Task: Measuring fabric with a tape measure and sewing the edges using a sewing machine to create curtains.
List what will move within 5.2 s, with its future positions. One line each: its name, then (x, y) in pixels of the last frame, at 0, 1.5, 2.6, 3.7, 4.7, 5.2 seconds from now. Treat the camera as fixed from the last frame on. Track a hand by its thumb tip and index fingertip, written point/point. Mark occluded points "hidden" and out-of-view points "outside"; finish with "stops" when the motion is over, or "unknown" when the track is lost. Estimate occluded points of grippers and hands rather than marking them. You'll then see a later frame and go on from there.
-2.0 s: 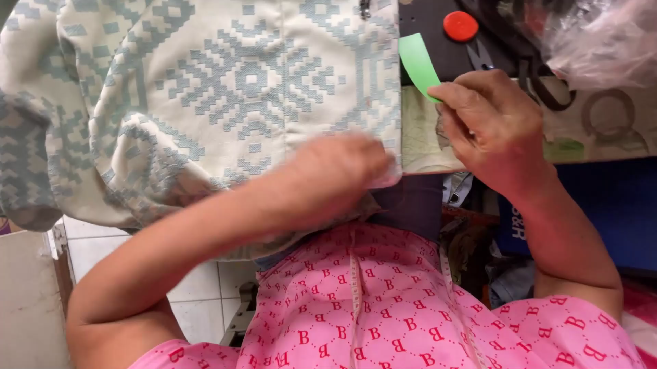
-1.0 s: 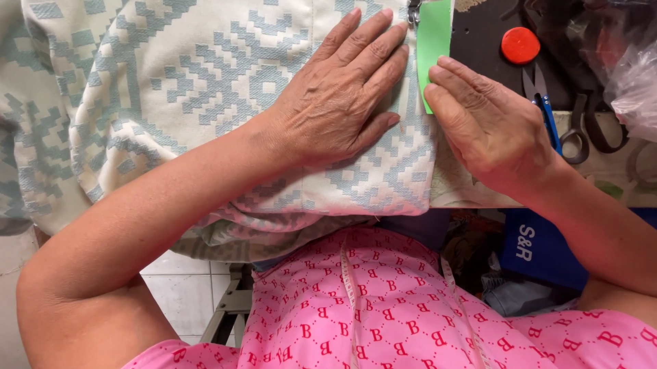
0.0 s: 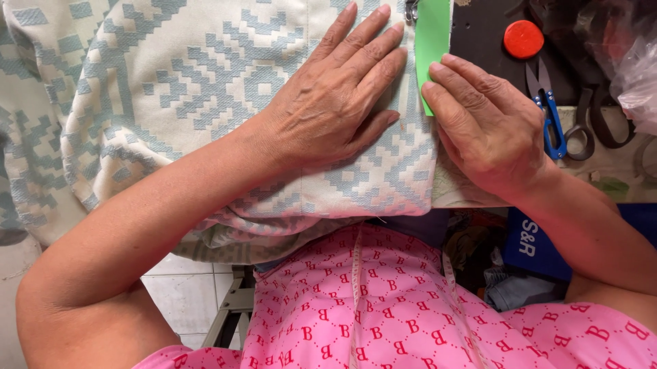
white and blue patterned curtain fabric: (221, 113) (220, 119) (227, 100) (226, 49) (242, 114) (241, 137)
green card strip: (432, 51) (424, 66) (428, 56) (425, 1) (413, 21) (424, 25)
left hand: (402, 115)/(404, 54) (396, 111)/(406, 56) (400, 133)/(409, 105) (399, 55)/(406, 35) (393, 15)/(382, 6) (391, 27)/(384, 13)
right hand: (434, 110)/(426, 88) (405, 129)/(409, 100) (411, 124)/(415, 101) (410, 59)/(412, 37) (420, 30)/(417, 2) (424, 38)/(435, 7)

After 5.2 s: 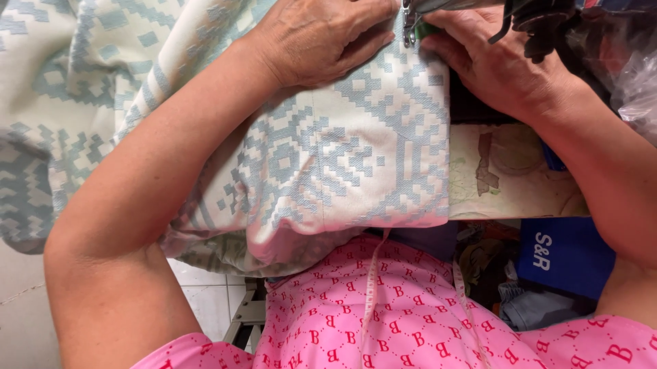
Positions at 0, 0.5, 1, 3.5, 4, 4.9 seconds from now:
white and blue patterned curtain fabric: (251, 138) (159, 135) (165, 141) (250, 216) (245, 215) (238, 212)
green card strip: (424, 29) outside outside hidden hidden hidden
pink tape measure: (371, 289) (371, 289) (371, 289) (371, 289) (373, 317) (464, 303)
left hand: (391, 32)/(385, 19) (389, 38)/(380, 24) (412, 103)/outside (358, 117)/(336, 49) unknown
right hand: (425, 41)/(434, 11) (432, 41)/outside (434, 34)/(431, 17) (621, 327)/(586, 276) (376, 242)/(376, 219) (434, 257)/(457, 251)

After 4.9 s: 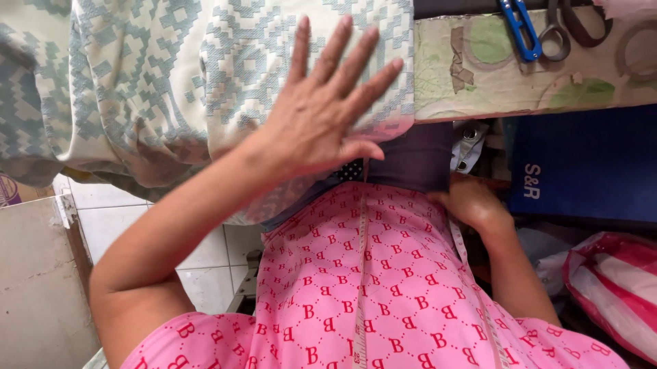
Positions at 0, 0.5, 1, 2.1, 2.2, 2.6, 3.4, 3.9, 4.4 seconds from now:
pink tape measure: (457, 238) (467, 253) (430, 109) (426, 163) (418, 185) (403, 220) (404, 104) (409, 70) (417, 72)
left hand: (388, 158)/(399, 57) (446, 200)/(458, 158) (348, 115)/(335, 120) (331, 230)/(350, 228) (345, 227)/(352, 225) (381, 210)/(379, 211) (365, 102)/(353, 106) (375, 69)/(375, 74) (366, 79)/(384, 74)
right hand: (426, 197)/(449, 192) (445, 200)/(436, 192) (528, 90)/(526, 91) (434, 115)/(430, 115) (447, 170)/(436, 160) (473, 258)/(446, 263) (454, 101)/(449, 101) (455, 78)/(451, 75) (464, 77)/(447, 79)

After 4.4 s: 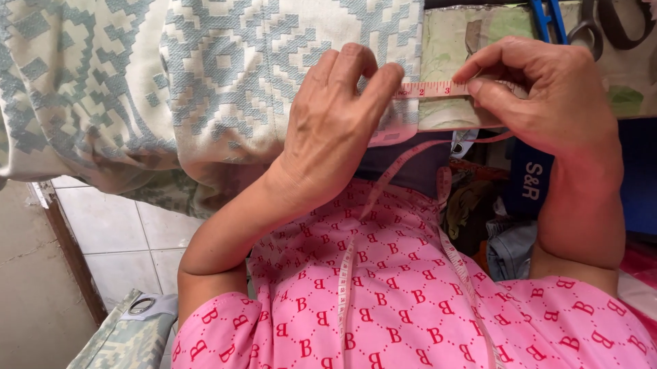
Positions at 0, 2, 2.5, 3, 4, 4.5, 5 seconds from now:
white and blue patterned curtain fabric: (195, 92) (195, 92) (195, 92) (195, 92) (195, 92) (195, 92) (165, 38)
pink tape measure: (431, 90) (451, 93) (445, 94) (417, 108) (474, 134) (431, 211) (425, 217)
left hand: (365, 83)/(388, 80) (436, 151)/(419, 103) (412, 151)/(414, 104) (411, 151)/(420, 104) (427, 113)/(429, 96) (394, 213)/(402, 211) (404, 49)/outside

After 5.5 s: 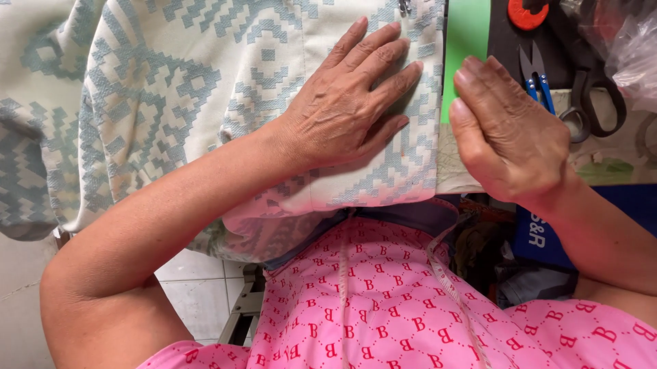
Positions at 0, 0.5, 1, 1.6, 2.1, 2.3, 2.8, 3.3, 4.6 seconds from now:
white and blue patterned curtain fabric: (226, 113) (223, 105) (227, 107) (234, 107) (241, 102) (239, 95) (236, 84) (246, 75) (246, 111)
green card strip: (466, 51) (422, 44) (415, 50) (413, 58) (414, 54) (417, 54) (419, 43) (423, 21) (418, 6)
left hand: (407, 120)/(420, 70) (403, 111)/(405, 71) (392, 96)/(400, 72) (390, 87)/(388, 86) (388, 97)/(397, 89) (389, 105)/(400, 97) (388, 106)/(402, 94) (393, 73)/(407, 65) (393, 35)/(405, 25)
right hand: (455, 112)/(453, 108) (446, 105)/(428, 91) (427, 108)/(419, 96) (412, 116)/(406, 101) (408, 116)/(405, 98) (408, 116)/(410, 97) (412, 112)/(408, 90) (418, 84)/(412, 60) (417, 46)/(415, 20)

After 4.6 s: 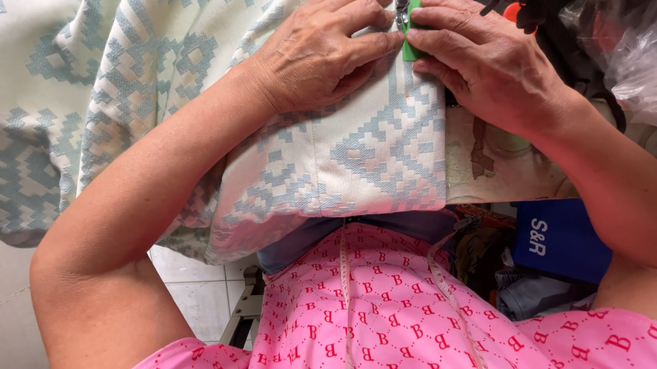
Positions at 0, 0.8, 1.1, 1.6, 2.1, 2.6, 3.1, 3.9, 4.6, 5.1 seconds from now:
white and blue patterned curtain fabric: (241, 128) (225, 129) (226, 132) (233, 131) (238, 131) (239, 121) (236, 111) (239, 106) (250, 141) (231, 145)
green card strip: (413, 23) (405, 25) (410, 34) (415, 58) (414, 61) (415, 54) (415, 47) (414, 21) (402, 39) hidden
left hand: (388, 51)/(400, 41) (411, 138)/(394, 49) (394, 118)/(395, 91) (394, 116)/(395, 91) (394, 111)/(395, 96) (396, 110)/(400, 107) (397, 103)/(399, 99) (396, 58)/(386, 62) (373, 52)/(368, 52) (404, 124)/(389, 44)
right hand: (412, 62)/(410, 37) (418, 57)/(405, 40) (419, 65)/(412, 49) (434, 114)/(419, 100) (432, 123)/(411, 106) (422, 120)/(410, 105) (421, 113)/(410, 99) (419, 77)/(406, 62) (434, 41)/(410, 33) unknown

